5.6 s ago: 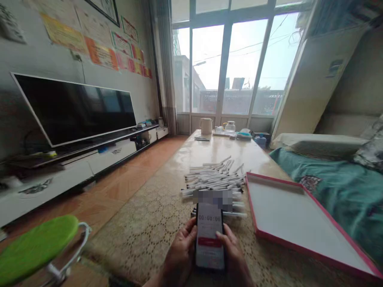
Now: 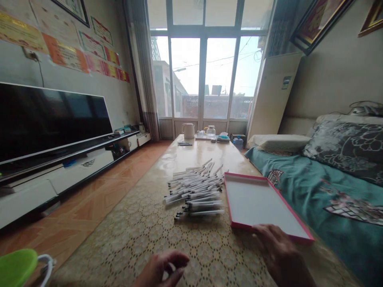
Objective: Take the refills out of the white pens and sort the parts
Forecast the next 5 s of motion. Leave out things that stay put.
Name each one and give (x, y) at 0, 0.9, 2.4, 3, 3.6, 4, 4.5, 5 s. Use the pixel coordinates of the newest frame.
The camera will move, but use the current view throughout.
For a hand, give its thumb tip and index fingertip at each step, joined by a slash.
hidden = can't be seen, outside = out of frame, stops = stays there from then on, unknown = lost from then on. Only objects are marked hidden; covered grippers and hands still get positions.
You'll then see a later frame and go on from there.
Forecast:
pile of white pens: (196, 192) (195, 188) (191, 196) (190, 197) (188, 199) (190, 194) (193, 188) (193, 187)
white pen: hidden hidden (174, 182) (194, 192) (217, 205) (224, 205) (223, 206) (207, 220)

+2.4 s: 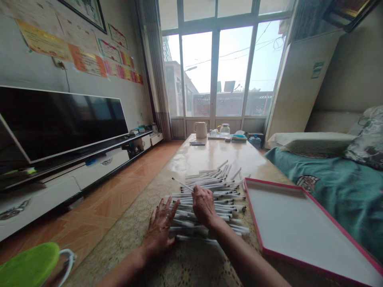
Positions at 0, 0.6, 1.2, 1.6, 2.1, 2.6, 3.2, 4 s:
pile of white pens: (206, 203) (205, 204) (204, 209) (206, 202) (209, 195) stops
white pen: (187, 187) (210, 200) (240, 218) (249, 220) (248, 222) (232, 244) (208, 253) (209, 267)
left hand: (172, 231)/(178, 202) (178, 228)/(183, 202) (198, 256)/(205, 224) (207, 234)/(207, 201) (211, 217)/(209, 188) (203, 249)/(204, 238) (206, 254)/(205, 254) (201, 273)/(196, 272)
right hand: (195, 193)/(194, 193) (203, 193)/(203, 192) (257, 232)/(253, 232) (268, 236)/(265, 240) (271, 238)/(265, 231) (234, 240)/(235, 241) (208, 251)/(211, 271) (209, 275)/(221, 284)

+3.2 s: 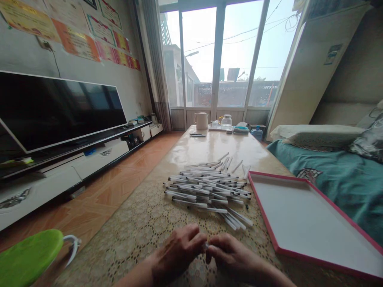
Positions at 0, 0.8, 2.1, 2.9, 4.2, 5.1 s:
white pen: (205, 247) (207, 260) (212, 226) (199, 224) stops
left hand: (204, 248)/(203, 248) (198, 266)/(193, 265) (179, 220)/(181, 215) (194, 222)/(196, 220) stops
right hand: (206, 247)/(208, 266) (206, 268)/(218, 277) (215, 233)/(215, 243) (219, 227)/(218, 245) (219, 226)/(219, 240) (218, 228)/(219, 235)

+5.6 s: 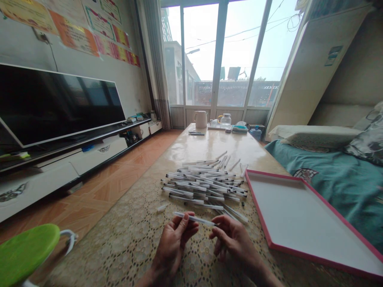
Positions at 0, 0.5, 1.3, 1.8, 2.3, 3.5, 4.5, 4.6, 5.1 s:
white pen: (196, 219) (195, 218) (173, 212) (177, 219) hidden (161, 196) stops
white pen: hidden hidden hidden hidden hidden (226, 227) (206, 257) (212, 251) (215, 222)
thin black pen refill: hidden hidden (262, 206) (242, 204) (246, 204) stops
small black pen end plug: (217, 226) (239, 221) (272, 215) (266, 223) (260, 231) stops
left hand: (191, 216)/(192, 215) (190, 216)/(191, 215) (169, 211)/(171, 209) (178, 212)/(177, 211) (162, 207)/(165, 210) (196, 242)/(202, 231) (196, 259)/(190, 263) (189, 246)/(182, 254) (176, 207)/(178, 199)
right hand: (213, 225)/(213, 229) (211, 226)/(214, 229) (263, 210)/(265, 217) (242, 213)/(242, 218) (220, 236)/(220, 241) (223, 226)/(228, 232) (211, 263)/(225, 274) (222, 253)/(230, 260) (216, 229)/(218, 237)

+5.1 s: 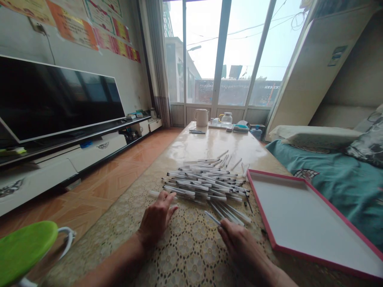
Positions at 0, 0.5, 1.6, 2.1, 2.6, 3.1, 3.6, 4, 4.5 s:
white pen: (218, 222) (206, 222) (201, 218) (201, 217) (201, 217) (201, 217) (200, 216) (198, 213) (171, 201)
left hand: (178, 206)/(180, 199) (199, 216)/(201, 218) (194, 211)/(197, 214) (194, 211)/(197, 213) (195, 211)/(197, 214) (195, 212)/(197, 214) (194, 211)/(197, 213) (193, 209)/(193, 211) (168, 197)/(169, 198)
right hand: (219, 229)/(220, 237) (222, 220)/(221, 237) (222, 222)/(222, 235) (220, 223)/(221, 232) (221, 222)/(219, 231) (222, 221)/(222, 236) (220, 223)/(221, 229) (221, 222)/(223, 227) (236, 215)/(239, 223)

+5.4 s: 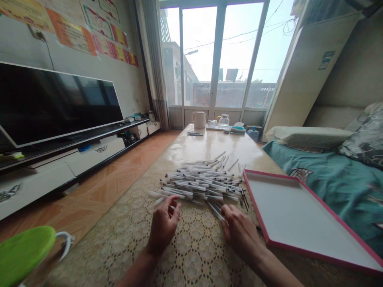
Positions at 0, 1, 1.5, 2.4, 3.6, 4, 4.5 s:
white pen: (220, 214) (210, 214) (209, 237) (219, 208) (196, 218) stops
translucent pen cap: hidden (204, 210) (202, 235) hidden hidden hidden hidden
left hand: (181, 206)/(182, 199) (194, 217)/(196, 206) (205, 235)/(202, 239) (182, 204)/(183, 204) (189, 214)/(191, 217) stops
right hand: (227, 219)/(224, 219) (213, 219)/(212, 225) (209, 237)/(213, 256) (223, 211)/(223, 217) (214, 222)/(216, 236) (215, 218)/(215, 233) (215, 221)/(217, 232)

